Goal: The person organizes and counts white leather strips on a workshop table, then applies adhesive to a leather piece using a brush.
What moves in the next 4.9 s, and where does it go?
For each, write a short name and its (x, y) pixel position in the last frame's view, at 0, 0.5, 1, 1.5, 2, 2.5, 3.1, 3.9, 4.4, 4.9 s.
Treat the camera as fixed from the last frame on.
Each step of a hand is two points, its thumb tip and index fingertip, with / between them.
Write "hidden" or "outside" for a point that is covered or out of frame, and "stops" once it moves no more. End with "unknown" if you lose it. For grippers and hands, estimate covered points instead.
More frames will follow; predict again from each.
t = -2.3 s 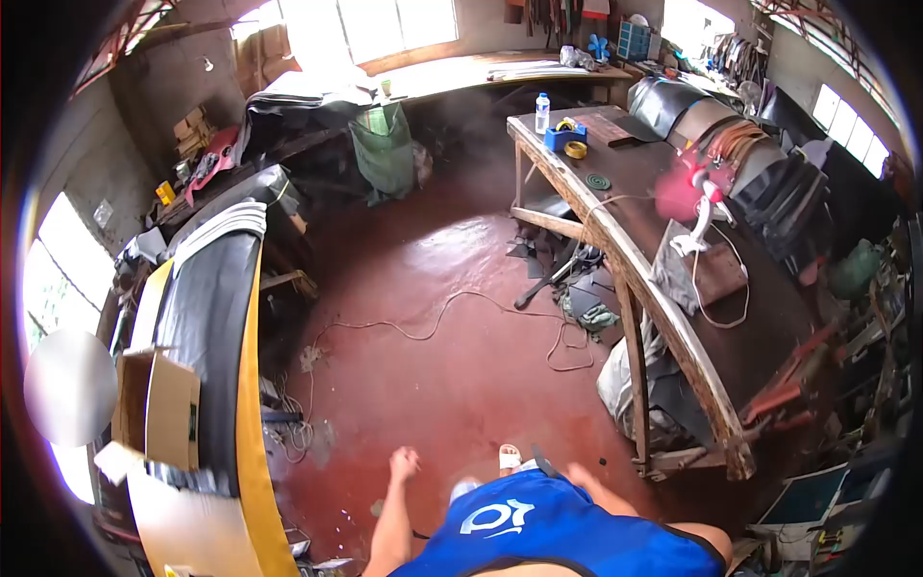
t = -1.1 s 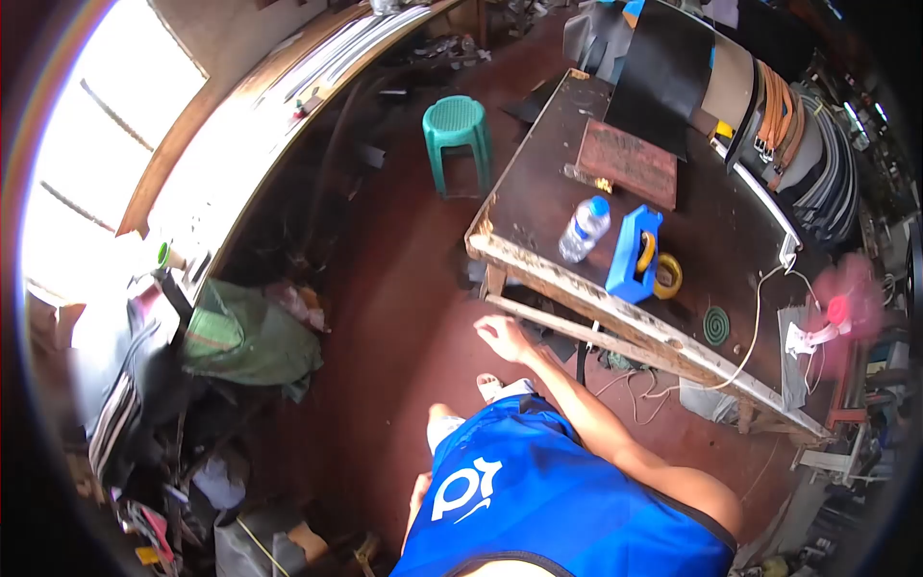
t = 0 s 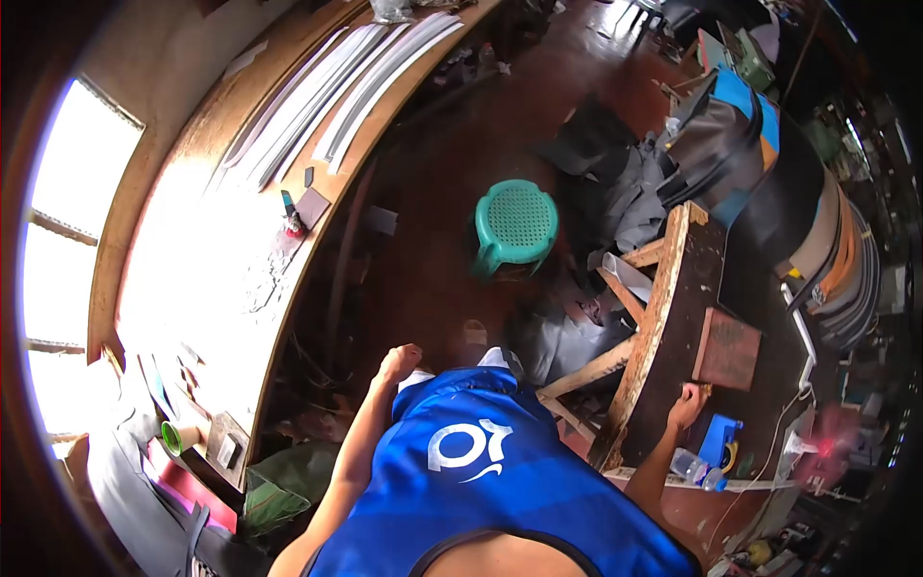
small clear snack packet: (702, 391) (523, 288) (317, 254) (258, 305) (267, 325) (280, 311) (339, 268) (513, 257) (692, 388) hidden
left hand: (418, 356)/(419, 351) (492, 294)/(499, 269) (303, 232)/(323, 228) (258, 312)/(272, 300) (293, 308)/(304, 305) (310, 289)/(321, 292) (196, 270)/(218, 260) (343, 324)/(340, 318) (433, 341)/(432, 337) (407, 302)/(410, 306)
right hand: (688, 387)/(689, 386) (552, 299)/(551, 298) (357, 261)/(348, 237) (303, 287)/(299, 284) (290, 319)/(289, 309) (298, 304)/(297, 298) (385, 280)/(380, 262) (521, 282)/(521, 281) (685, 393)/(687, 393) unknown

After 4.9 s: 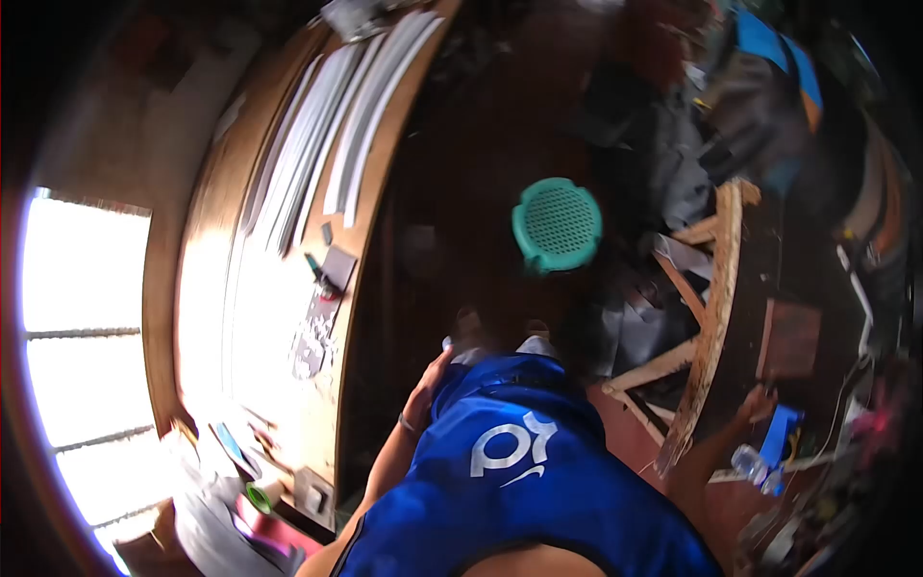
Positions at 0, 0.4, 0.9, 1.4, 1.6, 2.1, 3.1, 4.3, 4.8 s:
white leather strip: (376, 110) (376, 110) (376, 110) (376, 110) (376, 110) (383, 112) (406, 120) (382, 112) (373, 117)
left hand: (459, 348)/(463, 346) (428, 318)/(438, 309) (321, 256)/(323, 256) (341, 226)/(333, 228) (352, 222)/(343, 225) (317, 194)/(321, 193) (330, 241)/(335, 243) (303, 261)/(305, 264) (303, 269)/(304, 273)

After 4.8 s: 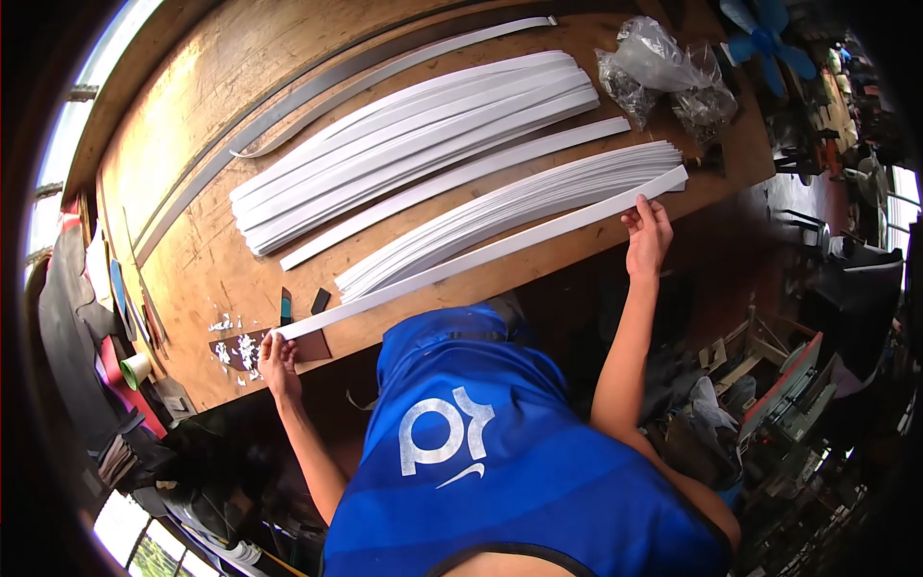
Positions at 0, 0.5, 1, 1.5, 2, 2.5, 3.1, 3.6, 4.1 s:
white leather strip: (483, 255) (450, 225) (432, 194) (417, 174) (420, 171) (416, 168) (424, 186) (427, 191) (430, 198)
left hand: (275, 335)/(273, 331) (260, 309)/(261, 307) (249, 273)/(249, 272) (237, 244)/(240, 244) (244, 234)/(247, 233) (240, 240)/(241, 238) (247, 278)/(241, 271) (254, 283)/(248, 275) (269, 279)/(265, 271)
right hand: (643, 198)/(641, 199) (611, 152)/(613, 154) (593, 103)/(595, 105) (579, 92)/(583, 94) (573, 93)/(577, 96) (585, 98)/(582, 99) (600, 111)/(591, 104) (590, 115)/(586, 111) (587, 127)/(590, 134)

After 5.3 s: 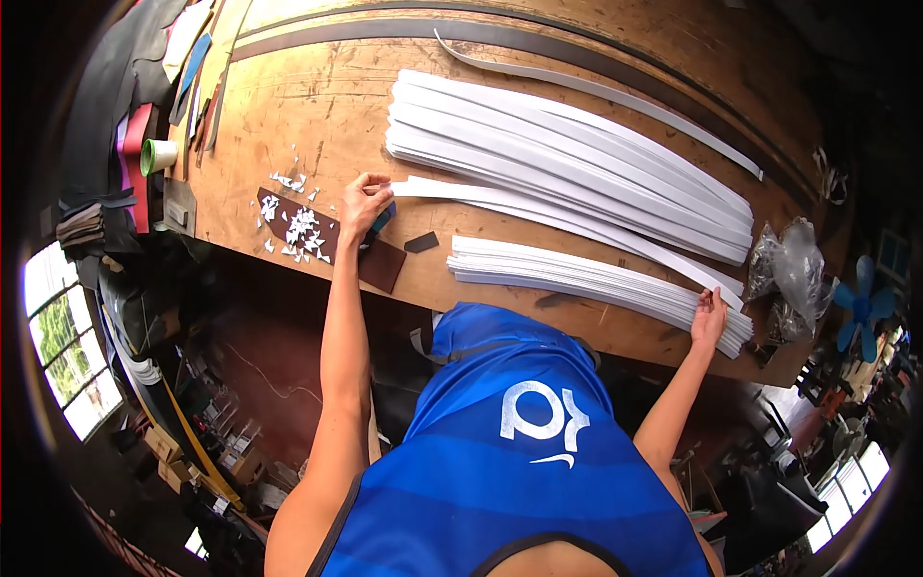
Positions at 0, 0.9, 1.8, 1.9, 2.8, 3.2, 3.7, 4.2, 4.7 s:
white leather strip with pointed tip: hidden hidden hidden hidden (576, 186) (582, 196) (582, 198) (587, 205) (620, 259)
left hand: (389, 193)/(387, 179) (392, 193)/(389, 181) (387, 189)/(387, 182) (390, 181)/(390, 172) (469, 149)/(470, 144) (460, 171)/(462, 167) (462, 175)/(462, 171) (455, 179)/(461, 168) (411, 218)/(408, 218)
right hand: (717, 288)/(715, 293) (717, 289)/(713, 291) (714, 294)/(710, 294) (708, 292)/(702, 296) (666, 224)/(671, 219) (669, 236)/(674, 232) (667, 240)/(673, 233) (671, 247)/(676, 223) (717, 286)/(717, 272)

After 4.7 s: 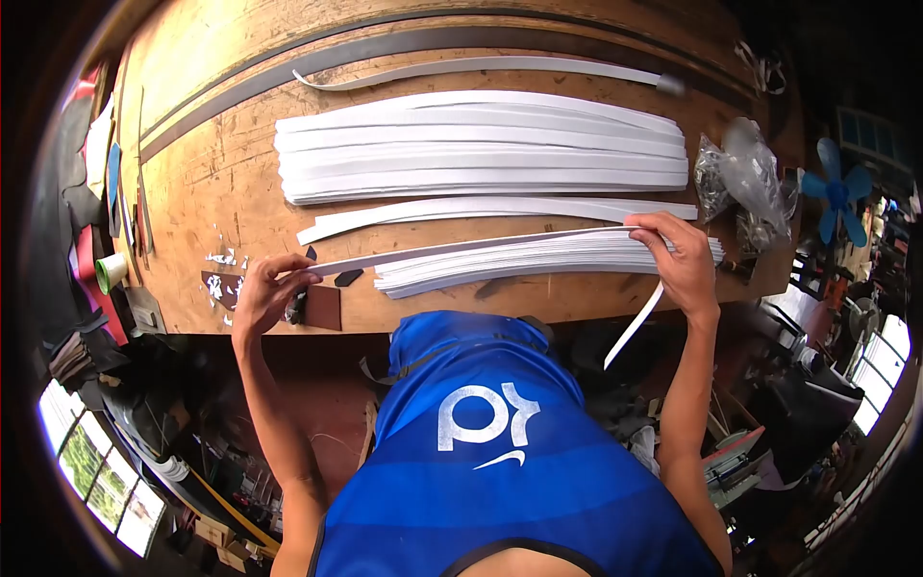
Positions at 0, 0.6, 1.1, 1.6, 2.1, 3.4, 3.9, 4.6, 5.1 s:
white leather strip with pointed tip: (512, 238) (537, 314) (539, 328) (553, 308) (560, 301) (572, 308) (567, 290) (557, 272) (581, 260)
left hand: (309, 268)/(308, 267) (267, 299)/(262, 293) (261, 308)/(261, 300) (250, 290)/(242, 291) (265, 301)/(252, 301) (228, 293)/(215, 297) (228, 291)/(223, 293) (231, 300)/(231, 291) (253, 304)/(251, 290)
right hand: (640, 229)/(635, 213) (660, 321)/(649, 322) (658, 338)/(648, 333) (671, 313)/(674, 310) (672, 332)/(680, 334) (680, 374)/(714, 347) (707, 339)/(721, 324) (741, 270)/(754, 259) (750, 262)/(759, 259)

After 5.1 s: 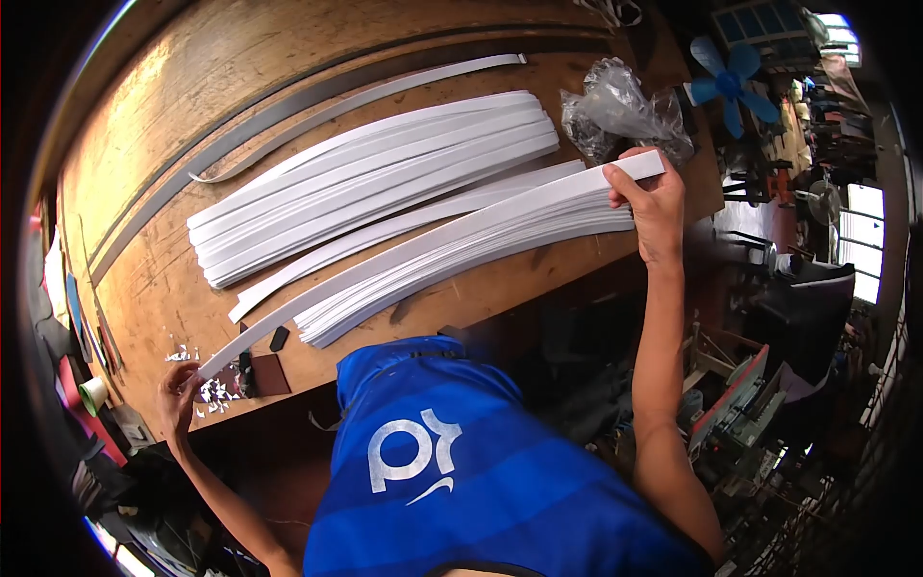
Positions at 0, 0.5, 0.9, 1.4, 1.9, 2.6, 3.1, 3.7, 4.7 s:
white leather strip with pointed tip: (427, 242) (351, 195) (341, 254) (364, 314) (394, 273) (405, 271) (331, 279) (364, 293) (294, 333)
left hand: (200, 380)/(196, 369) (183, 339)/(160, 330) (201, 322)/(183, 308) (411, 223)/(378, 192) (371, 340)/(367, 306) (427, 287)/(404, 244) (163, 331)/(153, 306) (154, 376)/(155, 343) (225, 332)/(158, 301)
right hand: (608, 167)/(621, 160) (598, 164)/(606, 148) (555, 169)/(553, 149) (392, 263)/(386, 242) (468, 193)/(434, 182) (471, 227)/(447, 201) (671, 163)/(634, 118) (642, 154)/(636, 147) (512, 186)/(496, 176)

